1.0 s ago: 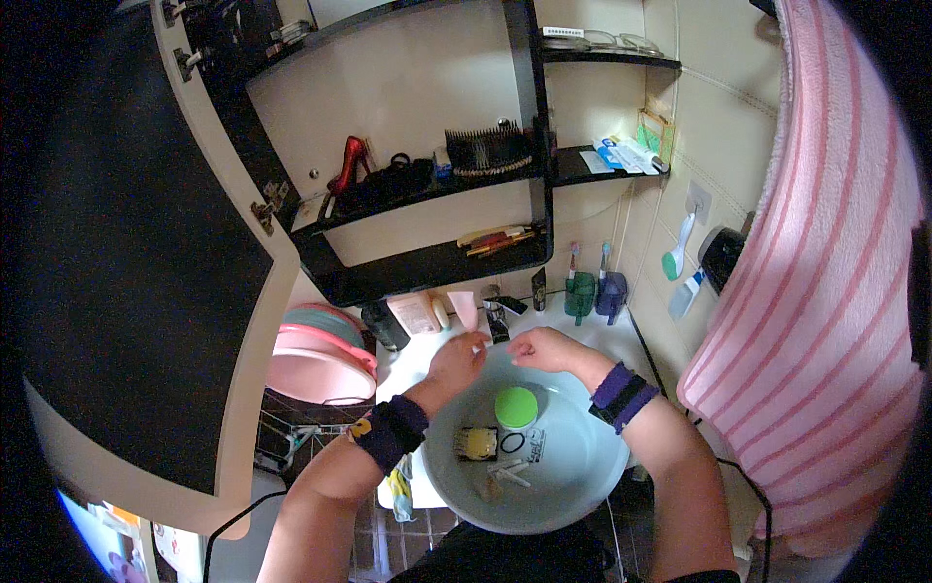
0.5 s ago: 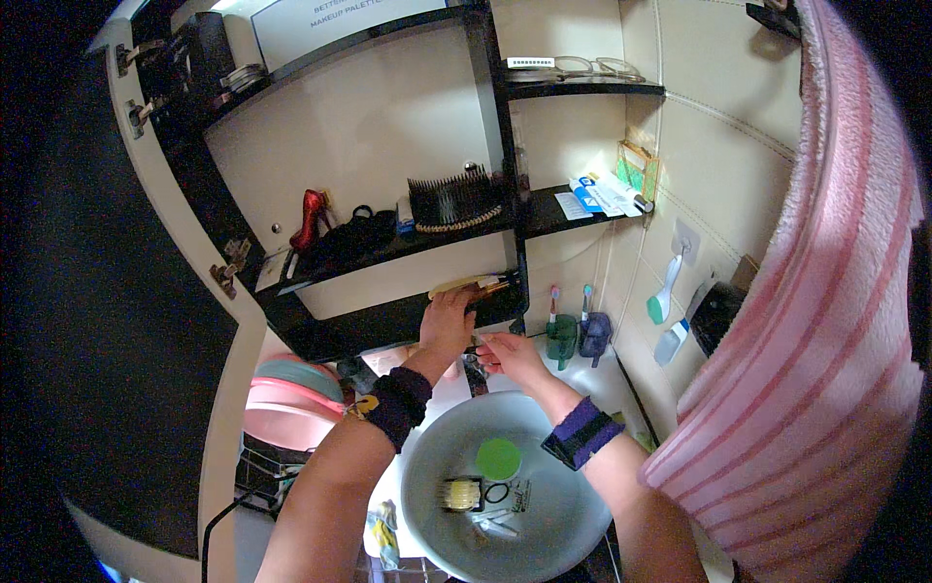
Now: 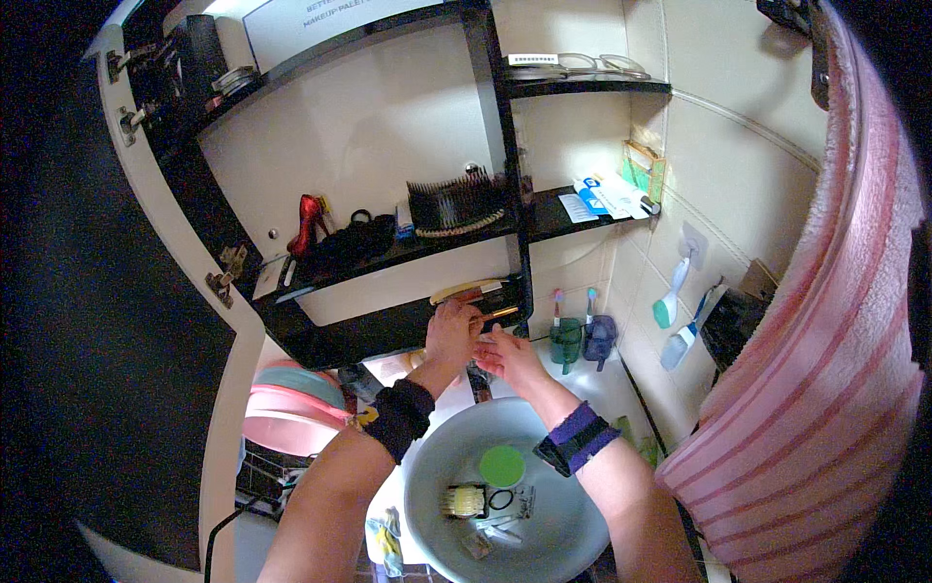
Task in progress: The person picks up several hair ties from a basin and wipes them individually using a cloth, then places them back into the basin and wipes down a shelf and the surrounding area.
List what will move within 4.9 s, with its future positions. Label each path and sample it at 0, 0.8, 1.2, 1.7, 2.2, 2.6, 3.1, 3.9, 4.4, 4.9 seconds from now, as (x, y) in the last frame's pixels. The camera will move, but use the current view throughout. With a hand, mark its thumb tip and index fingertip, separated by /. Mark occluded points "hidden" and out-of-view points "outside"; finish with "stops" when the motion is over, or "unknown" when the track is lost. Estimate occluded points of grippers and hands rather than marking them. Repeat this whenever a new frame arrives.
gold cosmetic pencil: (494, 315) (519, 417) (543, 482) (534, 492) (528, 499) stops
bunch of slim cream and red grooming tools: (469, 290) (469, 290) (469, 290) (469, 290) (469, 290) (469, 290) (466, 299) (437, 335) (479, 477) (489, 482)
left hand: (476, 323)/(475, 310) (515, 440)/(515, 434) (528, 510)/(524, 505) (512, 496)/(514, 493) (467, 368)/(470, 353) (461, 315)/(449, 285) (461, 319)/(448, 287) (445, 353)/(460, 351) (414, 468)/(418, 457) (382, 519)/(379, 515)
right hand: (494, 326)/(480, 339) (514, 423)/(511, 435) (543, 479)/(548, 485) (528, 488)/(536, 490) (500, 391)/(504, 385) (478, 309)/(478, 279) (474, 311)/(480, 288) (456, 356)/(455, 333) (477, 485)/(485, 475) (490, 508)/(505, 490)

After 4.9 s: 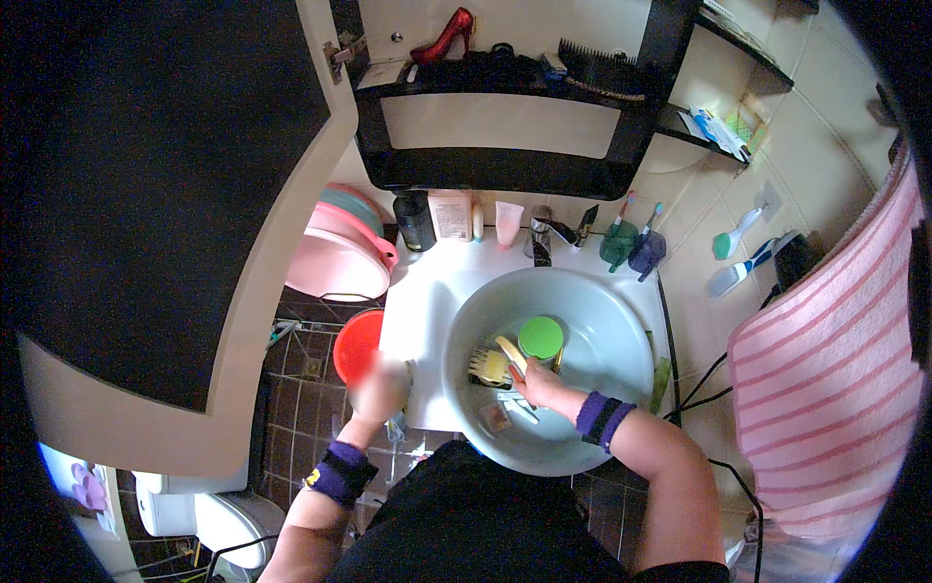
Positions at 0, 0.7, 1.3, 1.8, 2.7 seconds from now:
bunch of slim cream and red grooming tools: (514, 357) (521, 382) stops
blue and yellow cleaning cloth: (399, 407) (395, 358) (517, 232) (576, 147) (472, 139)
left hand: (394, 378)/(391, 373) (392, 354)/(392, 347) (437, 328)/(444, 307) (431, 327)/(439, 312) (442, 333)/(451, 322)
right hand: (513, 384)/(528, 369) (502, 360)/(504, 343) (536, 208)/(528, 209) (559, 172)/(581, 158) (481, 204)/(479, 165)

